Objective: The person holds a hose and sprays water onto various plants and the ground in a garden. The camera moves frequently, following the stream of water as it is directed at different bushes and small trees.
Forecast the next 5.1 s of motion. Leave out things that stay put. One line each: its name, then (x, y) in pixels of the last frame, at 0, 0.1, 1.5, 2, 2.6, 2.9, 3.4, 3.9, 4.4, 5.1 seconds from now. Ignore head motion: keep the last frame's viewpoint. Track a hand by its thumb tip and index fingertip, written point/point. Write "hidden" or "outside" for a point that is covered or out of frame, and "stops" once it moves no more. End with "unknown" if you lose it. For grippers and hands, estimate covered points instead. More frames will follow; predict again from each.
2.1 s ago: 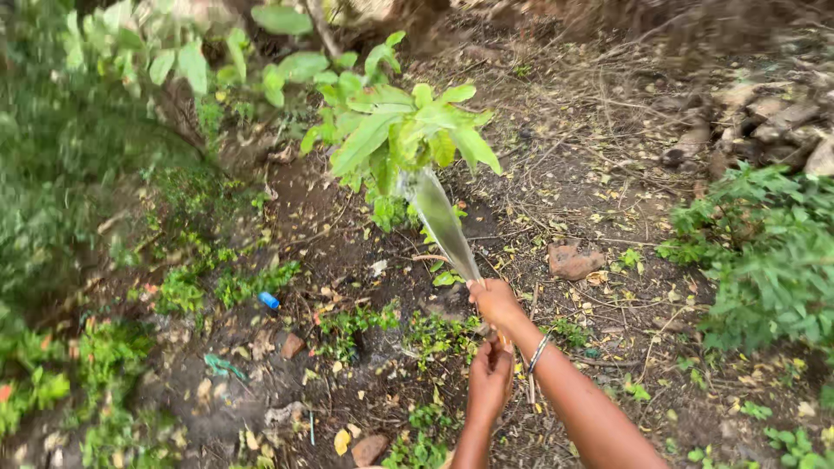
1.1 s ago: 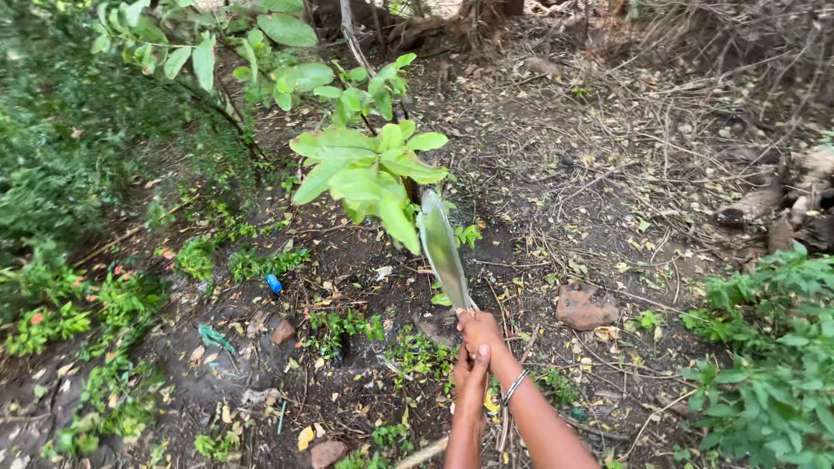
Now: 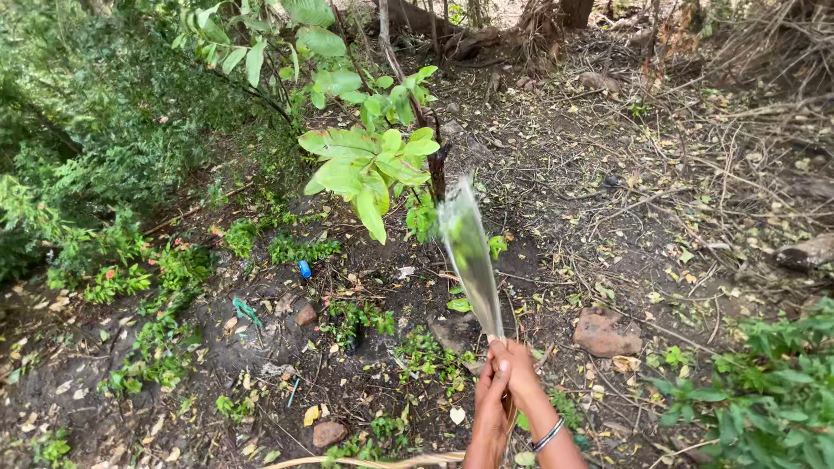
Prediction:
orange garden hose: (509, 414) (504, 415) (465, 421) (467, 420) (461, 415) (460, 417) (460, 416) (459, 422) (458, 431) (461, 434)
left hand: (503, 363)/(501, 351) (497, 363)/(495, 350) (458, 351)/(461, 348) (458, 351)/(464, 349) (452, 350)/(460, 348) (451, 349)/(458, 347) (450, 348)/(456, 347) (448, 353)/(456, 349) (448, 355)/(457, 352) (454, 360)/(461, 358)
right hand: (493, 341)/(492, 357) (487, 341)/(486, 356) (459, 333)/(455, 346) (459, 335)/(455, 350) (451, 333)/(449, 348) (450, 332)/(449, 348) (449, 332)/(447, 347) (448, 336)/(446, 351) (449, 342)/(447, 355) (454, 345)/(450, 358)

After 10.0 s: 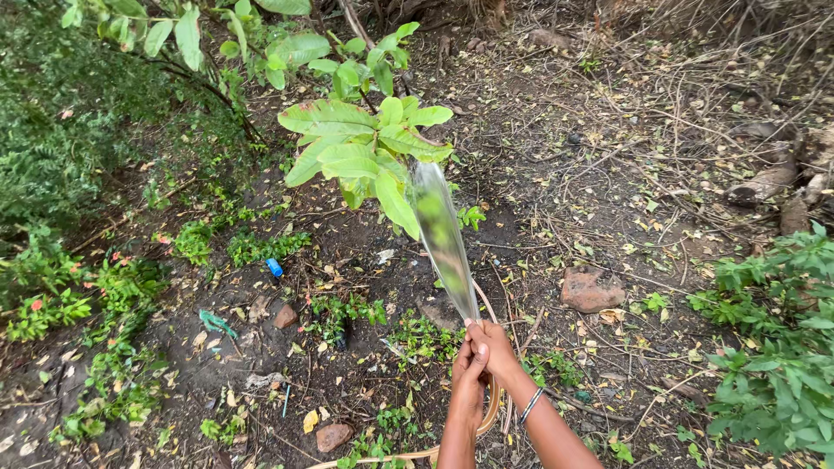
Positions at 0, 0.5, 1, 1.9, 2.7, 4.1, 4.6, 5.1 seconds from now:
orange garden hose: (493, 408) (495, 411) (499, 417) (534, 423) (593, 430) (587, 425) (570, 419) (549, 415)
left hand: (483, 345)/(478, 330) (482, 344)/(479, 333) (482, 347)/(482, 341) (520, 362)/(523, 354) (591, 375)/(582, 364) (574, 359)/(537, 345) (557, 353)/(526, 337) (535, 350)/(508, 335)
right hand: (468, 323)/(469, 337) (470, 326)/(470, 339) (472, 334)/(472, 347) (504, 343)/(506, 358) (557, 357)/(558, 369) (545, 345)/(546, 361) (532, 340)/(534, 356) (515, 331)/(515, 349)

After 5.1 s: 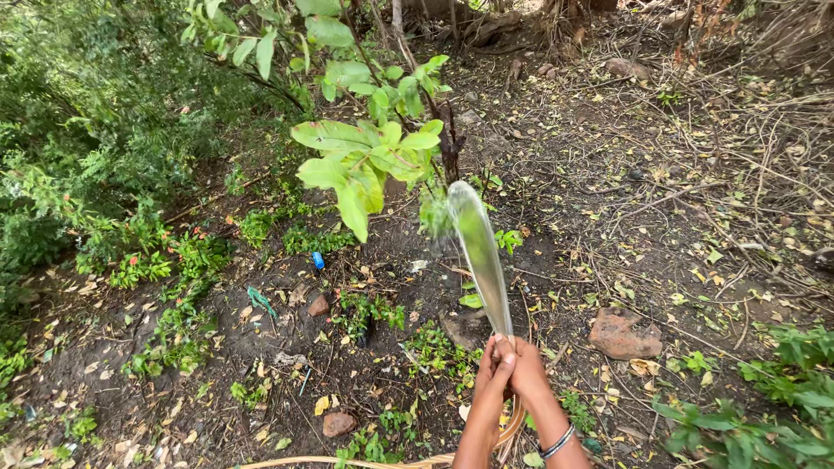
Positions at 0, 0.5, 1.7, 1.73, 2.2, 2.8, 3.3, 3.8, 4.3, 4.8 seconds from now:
orange garden hose: (516, 422) (505, 378) (515, 381) (516, 381) (522, 397) (530, 405) (533, 417) (538, 423) (546, 423) (547, 425)
left hand: (510, 355)/(494, 341) (502, 351)/(499, 336) (500, 335)/(498, 325) (502, 336)/(500, 326) (512, 345)/(511, 331) (520, 352)/(517, 339) (519, 359)/(518, 344) (520, 375)/(517, 357) (529, 374)/(525, 359) (530, 375)/(524, 358)
right hand: (501, 339)/(498, 355) (498, 293)/(495, 311) (502, 298)/(501, 314) (502, 299)/(501, 316) (511, 315)/(508, 331) (523, 326)/(517, 340) (520, 337)/(517, 353) (519, 347)/(517, 364) (527, 348)/(525, 363) (528, 349)/(526, 365)

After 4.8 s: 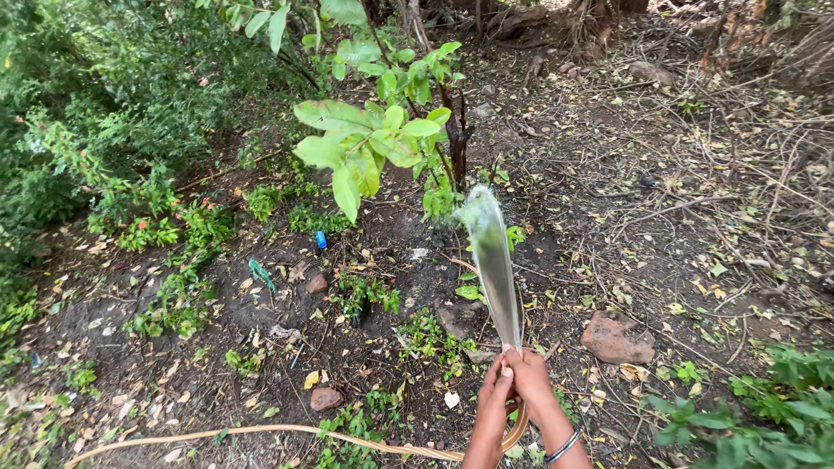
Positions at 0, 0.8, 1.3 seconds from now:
orange garden hose: (520, 425) (502, 418) (481, 419)
left hand: (507, 374)/(505, 357) (494, 363)/(492, 349) (475, 364)/(477, 349)
right hand: (510, 349)/(506, 364) (498, 342)/(492, 355) (483, 344)/(476, 357)

